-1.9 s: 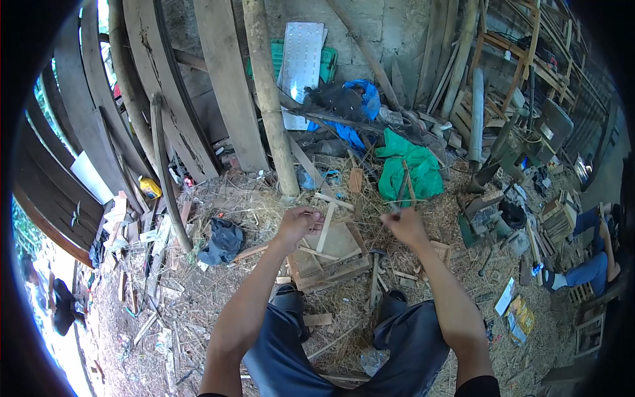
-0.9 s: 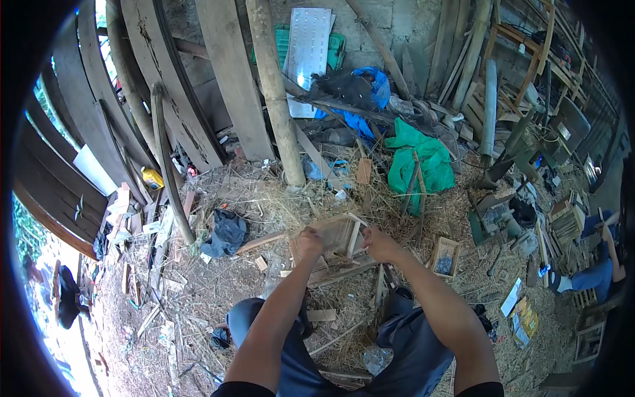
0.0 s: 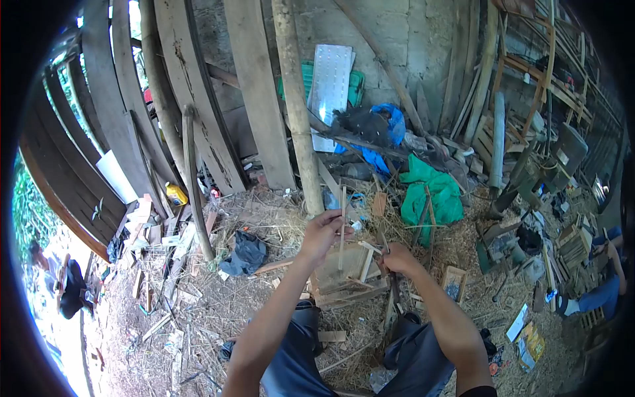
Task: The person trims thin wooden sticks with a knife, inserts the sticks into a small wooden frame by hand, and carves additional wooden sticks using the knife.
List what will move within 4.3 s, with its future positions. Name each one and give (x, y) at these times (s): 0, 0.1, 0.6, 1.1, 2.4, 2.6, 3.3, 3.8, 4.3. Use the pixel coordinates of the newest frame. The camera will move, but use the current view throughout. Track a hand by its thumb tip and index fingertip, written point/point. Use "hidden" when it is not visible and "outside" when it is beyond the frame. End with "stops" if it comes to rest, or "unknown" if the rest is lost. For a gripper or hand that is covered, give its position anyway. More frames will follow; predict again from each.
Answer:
knife with dark handle: (385, 252) (387, 252) (388, 220) (410, 224) (388, 231) (385, 232) (386, 231) (405, 220) (388, 241)
thin wooden stick: (342, 228) (343, 216) (366, 229) (364, 220) (373, 234) (371, 235) (372, 236) (372, 215) (390, 221)
left hand: (339, 219)/(345, 215) (339, 220)/(346, 217) (356, 234)/(360, 234) (330, 218)/(332, 214) (364, 240)/(373, 240) (364, 241)/(372, 238) (364, 242)/(371, 242) (360, 240)/(372, 236) (371, 248)/(382, 250)
right hand: (380, 253)/(380, 255) (382, 243)/(377, 247) (386, 224)/(379, 218) (402, 220)/(401, 226) (385, 245)/(383, 224) (383, 245)/(382, 228) (383, 241)/(380, 228) (406, 221)/(405, 209) (396, 238)/(400, 234)

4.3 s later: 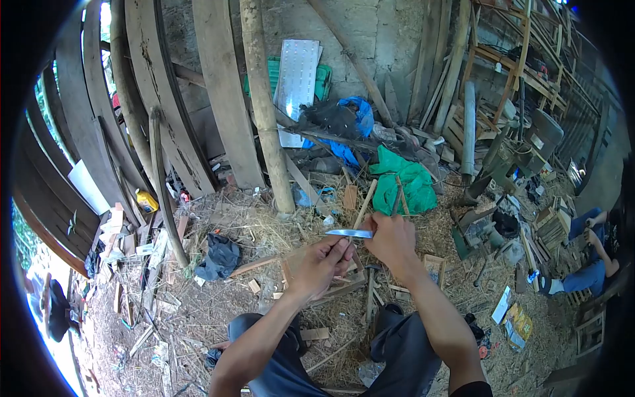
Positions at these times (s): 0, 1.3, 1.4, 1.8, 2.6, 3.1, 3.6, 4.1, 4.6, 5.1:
knife with dark handle: (361, 234) (367, 232) (368, 228) (382, 208) (377, 228) (394, 204) (354, 234) (401, 217) (372, 212) (398, 203)
thin wooden stick: (361, 213) (368, 217) (367, 215) (356, 226) (331, 228) (349, 224) (364, 221) (362, 226) (363, 226) (361, 235)
left hand: (344, 242)/(356, 244) (350, 244)/(360, 238) (350, 241)/(361, 234) (344, 239)/(354, 226) (320, 220)/(332, 216) (333, 238)/(345, 238) (351, 244)/(360, 246) (348, 251)/(361, 244) (351, 250)/(360, 245) (345, 249)/(354, 248)
right hand: (369, 230)/(373, 226) (377, 221)/(380, 221) (382, 216)/(384, 219) (394, 212)/(396, 210) (359, 235)/(359, 227) (383, 205)/(382, 197) (364, 234)/(366, 233) (413, 214)/(418, 220) (382, 222)/(390, 223) (378, 213)/(376, 222)

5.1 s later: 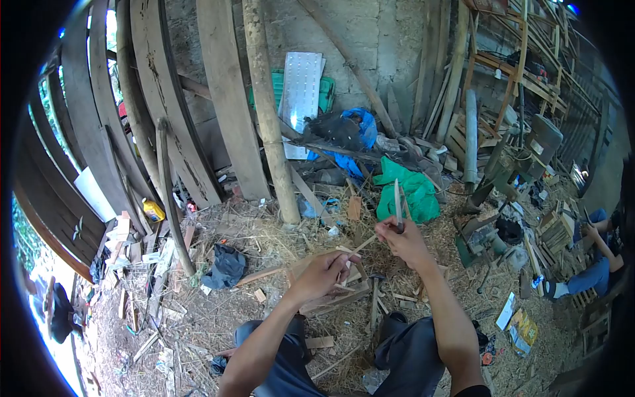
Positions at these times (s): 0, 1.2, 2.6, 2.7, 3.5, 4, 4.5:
knife with dark handle: (399, 213) (315, 252) (309, 260) (307, 264) hidden hidden hidden
thin wooden stick: (363, 245) (307, 256) hidden hidden hidden hidden hidden
left hand: (348, 258)/(356, 258) (312, 257)/(309, 253) (295, 203)/(290, 195) (320, 203)/(315, 189) (328, 226)/(327, 207) (337, 212)/(338, 195) (337, 229)/(334, 212)
right hand: (379, 224)/(378, 232) (315, 262)/(319, 253) (311, 270)/(318, 270) (307, 273)/(315, 272) (310, 269)/(315, 264) (323, 267)/(329, 266) (314, 270)/(318, 266)

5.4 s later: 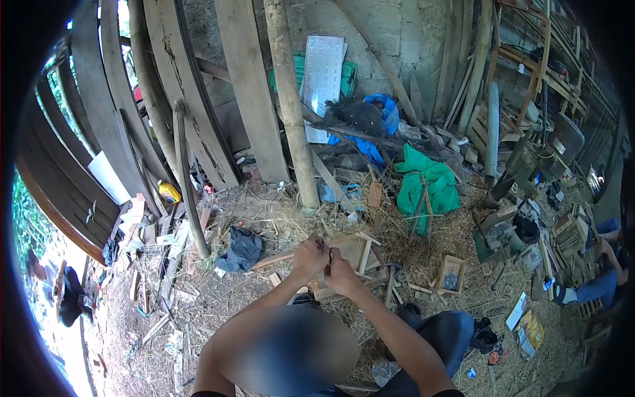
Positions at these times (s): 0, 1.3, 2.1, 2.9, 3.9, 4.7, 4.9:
knife with dark handle: (326, 262) (336, 220) (340, 185) (368, 227) (386, 211) (373, 232) (376, 227)
thin wooden stick: hidden hidden (342, 163) (336, 180) (358, 187) (370, 191) (356, 185)
left hand: (328, 245)/(322, 245) (337, 226)/(333, 222) (340, 201)/(343, 200) (346, 203)/(348, 204) (350, 211)/(362, 208) (363, 219)/(370, 218) (354, 213)/(362, 213)
right hand: (324, 266)/(333, 254) (360, 218)/(354, 216) (343, 181)/(341, 182) (389, 193)/(382, 196) (388, 220)/(382, 206) (382, 224)/(385, 222) (378, 240)/(388, 232)

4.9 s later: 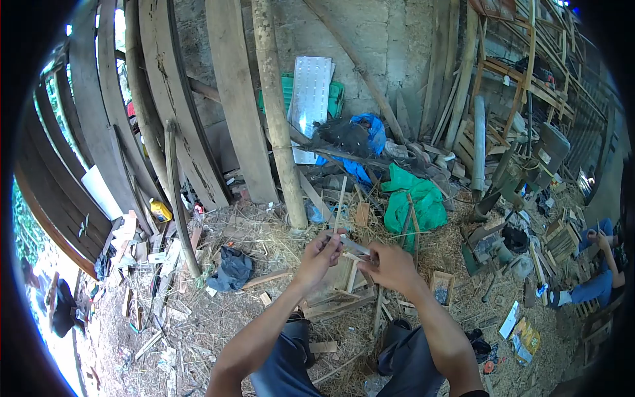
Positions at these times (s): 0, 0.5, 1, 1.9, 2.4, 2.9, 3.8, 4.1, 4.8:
knife with dark handle: (359, 249) (362, 239) (414, 214) (392, 226) (359, 234) (361, 232) (411, 209) (405, 213) (340, 264)
thin wooden stick: (338, 209) (373, 226) (382, 244) (370, 238) (362, 227) (359, 227) (367, 229) (370, 236) (321, 255)
left hand: (337, 236)/(345, 236) (362, 259)/(369, 256) (363, 270)/(370, 267) (357, 263)/(364, 261) (348, 252)/(356, 253) (344, 250)/(351, 251) (351, 258)/(356, 257) (358, 267)/(358, 264) (311, 239)/(311, 239)
right hand: (360, 261)/(370, 253) (377, 242)/(382, 242) (415, 223)/(420, 228) (405, 227)/(408, 228) (375, 240)/(378, 243) (377, 237)/(381, 239) (394, 222)/(393, 228) (380, 227)/(380, 224) (327, 272)/(330, 270)

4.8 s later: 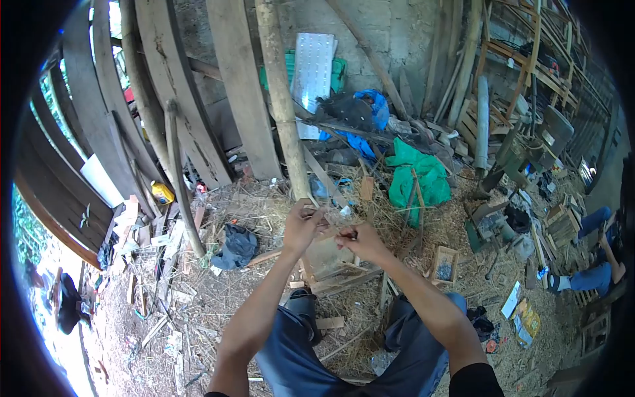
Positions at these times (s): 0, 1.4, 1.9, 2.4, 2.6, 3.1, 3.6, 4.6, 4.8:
knife with dark handle: (350, 234) (319, 265) (323, 260) (334, 252) (348, 232) (379, 192) (395, 179) (357, 207) (358, 208)
thin wooden stick: (331, 225) (312, 251) (312, 240) (313, 234) (315, 224) (347, 212) (364, 199) (360, 191) (364, 190)
left hand: (322, 209)/(321, 208) (308, 240)/(303, 239) (311, 237)/(304, 232) (307, 226)/(302, 223) (300, 211)/(299, 212) (319, 217)/(321, 211) (349, 214)/(355, 219) (348, 213)/(352, 207) (352, 217)/(355, 210)
right hand: (337, 243)/(340, 241) (322, 272)/(328, 273) (324, 265)/(326, 267) (330, 254)/(333, 257) (341, 239)/(344, 242) (372, 203)/(372, 212) (395, 186)/(390, 198) (363, 213)/(368, 214) (366, 214)/(371, 214)

